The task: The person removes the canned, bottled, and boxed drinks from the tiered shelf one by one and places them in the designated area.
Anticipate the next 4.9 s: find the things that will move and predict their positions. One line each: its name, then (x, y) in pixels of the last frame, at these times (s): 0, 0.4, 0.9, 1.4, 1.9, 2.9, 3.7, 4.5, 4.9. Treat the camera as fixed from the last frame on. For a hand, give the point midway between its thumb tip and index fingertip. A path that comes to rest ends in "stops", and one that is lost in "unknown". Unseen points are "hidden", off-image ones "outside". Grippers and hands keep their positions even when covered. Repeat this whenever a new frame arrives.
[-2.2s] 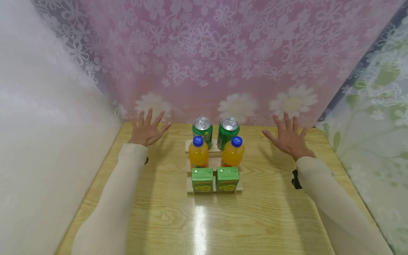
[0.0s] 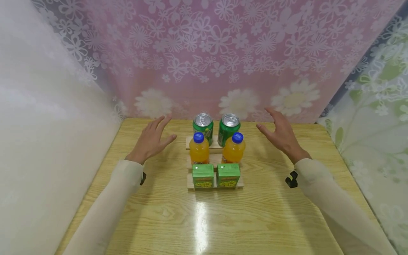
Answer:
green soda can: (229, 129) (229, 129) (229, 129) (229, 129) (229, 129) (228, 130) (238, 124) (260, 121) (272, 124)
left hand: (179, 126) (180, 130) (183, 136) (187, 148) (189, 158) (193, 167) (193, 167) (192, 161) (192, 161)
right hand: (265, 116) (261, 117) (254, 115) (246, 116) (240, 119) (232, 123) (242, 118) (266, 114) (279, 117)

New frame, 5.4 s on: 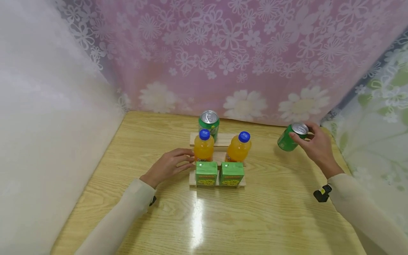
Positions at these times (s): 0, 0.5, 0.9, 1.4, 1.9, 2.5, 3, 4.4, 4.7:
green soda can: (293, 137) (302, 148) (306, 150) (307, 149) (309, 148) stops
right hand: (300, 130) (310, 140) (314, 141) (313, 141) (313, 141) (314, 135) (303, 122) (253, 105) (243, 105)

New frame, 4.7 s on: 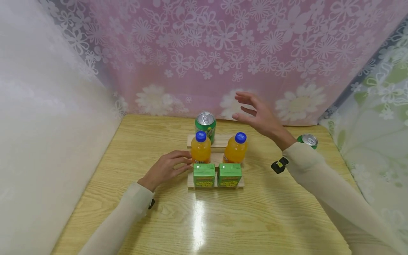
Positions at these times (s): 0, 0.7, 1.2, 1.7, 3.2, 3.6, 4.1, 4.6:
green soda can: (205, 127) (205, 127) (205, 127) (205, 127) (232, 117) (245, 116) (258, 122) (266, 127)
right hand: (238, 105) (220, 112) (211, 119) (207, 123) (235, 110) (249, 109) (262, 116) (271, 120)

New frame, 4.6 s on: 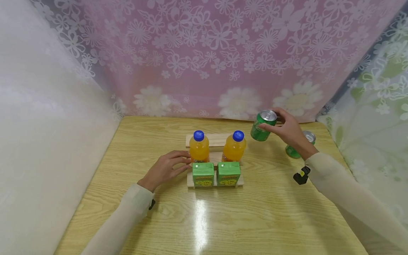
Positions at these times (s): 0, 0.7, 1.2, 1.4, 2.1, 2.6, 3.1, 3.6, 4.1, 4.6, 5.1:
green soda can: (263, 125) (270, 136) (271, 141) stops
right hand: (268, 118) (275, 128) (276, 133) (276, 133) (277, 134) (277, 134) (277, 128) (277, 126) (269, 126) (256, 131) (244, 141)

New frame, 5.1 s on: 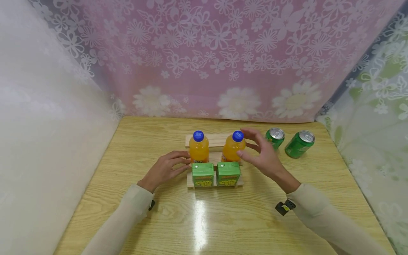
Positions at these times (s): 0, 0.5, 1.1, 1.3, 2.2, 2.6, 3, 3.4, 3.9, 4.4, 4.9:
orange drink bottle with blue cap: (234, 148) (234, 148) (234, 148) (234, 147) (250, 145) (258, 145) (268, 146) (281, 147) (293, 149) (302, 154) (311, 158)
right hand: (244, 141) (239, 144) (239, 144) (240, 143) (257, 138) (267, 139) (276, 140) (288, 142) (301, 143) (312, 148) (321, 151)

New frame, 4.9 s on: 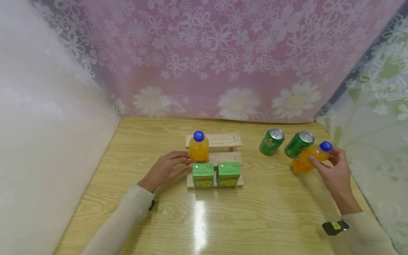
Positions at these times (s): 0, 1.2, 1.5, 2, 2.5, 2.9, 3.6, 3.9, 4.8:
right hand: (321, 152) (323, 154) (323, 153) (324, 144) (312, 131) (286, 129) (249, 132) (239, 134) (210, 139)

